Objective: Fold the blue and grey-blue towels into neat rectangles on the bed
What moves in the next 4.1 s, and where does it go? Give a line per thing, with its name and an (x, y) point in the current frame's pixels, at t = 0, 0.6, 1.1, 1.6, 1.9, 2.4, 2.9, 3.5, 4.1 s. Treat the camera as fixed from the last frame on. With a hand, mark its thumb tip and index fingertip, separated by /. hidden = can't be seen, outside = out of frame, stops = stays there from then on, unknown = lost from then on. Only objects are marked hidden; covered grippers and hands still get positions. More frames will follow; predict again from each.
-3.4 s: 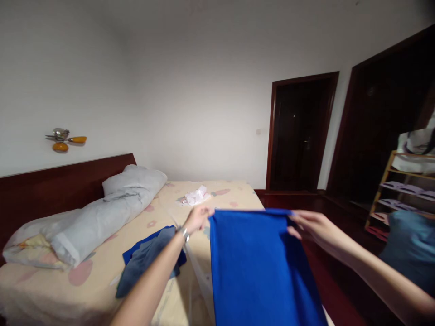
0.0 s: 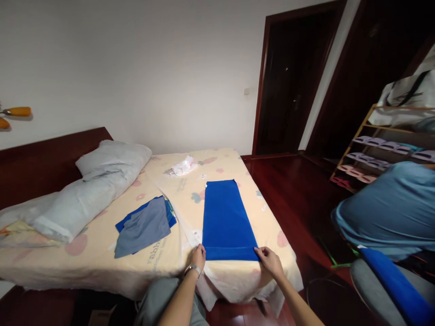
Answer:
left hand: (202, 251)/(206, 251) (195, 257)/(203, 248) (203, 251)/(202, 252) (203, 261)/(212, 252) stops

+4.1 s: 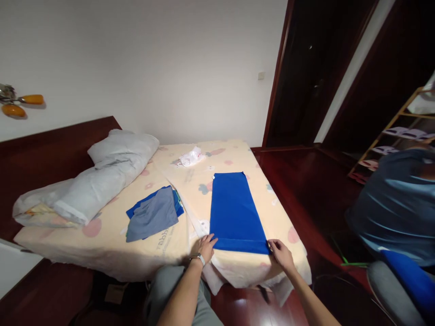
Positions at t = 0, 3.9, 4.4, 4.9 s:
left hand: (211, 250)/(219, 239) (209, 249)/(218, 244) (212, 241)/(213, 238) (212, 234)/(213, 236)

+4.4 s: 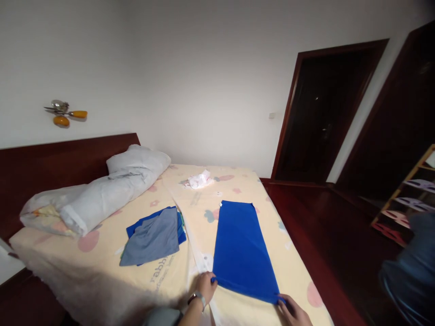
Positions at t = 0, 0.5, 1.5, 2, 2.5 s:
blue towel: (242, 250) (243, 248) (243, 260) stops
left hand: (215, 280)/(217, 278) (216, 272)/(216, 275) (215, 282)/(215, 288) (217, 290)/(216, 281) (214, 294)/(217, 286)
right hand: (279, 300)/(275, 298) (278, 297)/(275, 294) (281, 300)/(278, 302) (281, 304)/(280, 305) (287, 305)/(281, 293)

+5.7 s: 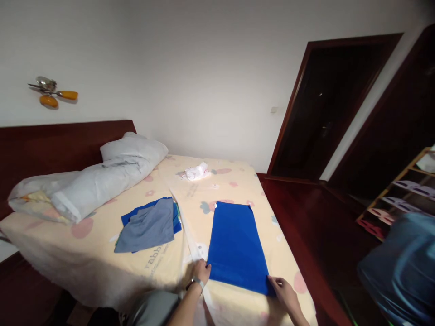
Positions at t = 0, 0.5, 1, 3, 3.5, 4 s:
right hand: (269, 277)/(270, 283) (267, 274)/(270, 282) (270, 284)/(270, 282) (267, 269)/(266, 270) (264, 264)/(266, 270) (271, 277)/(272, 278)

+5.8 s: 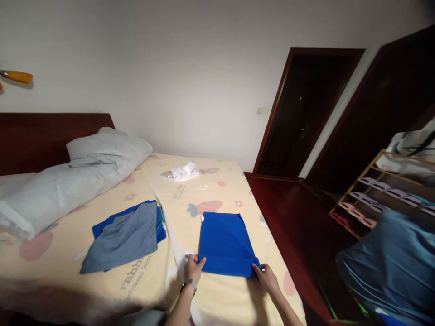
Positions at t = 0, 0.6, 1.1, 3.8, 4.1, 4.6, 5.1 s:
blue towel: (226, 244) (229, 258) (229, 258) (228, 267) (230, 268) (230, 255) (228, 251)
right hand: (254, 261)/(258, 268) (262, 283)/(264, 277) (263, 286)/(265, 278) (263, 290)/(264, 282) (267, 308)/(257, 284) (260, 269)/(259, 270) unknown

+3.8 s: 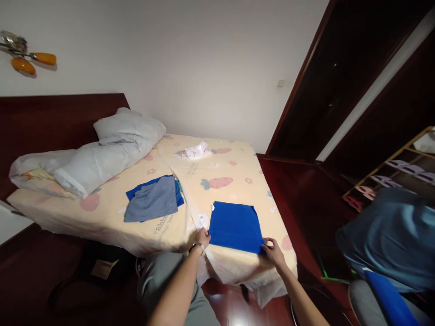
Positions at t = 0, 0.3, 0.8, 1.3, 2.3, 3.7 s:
blue towel: (235, 227) (237, 227) (237, 219) (236, 216) (236, 222) (236, 217)
right hand: (263, 244)/(265, 240) (265, 255)/(259, 240) (262, 230)/(261, 231) unknown

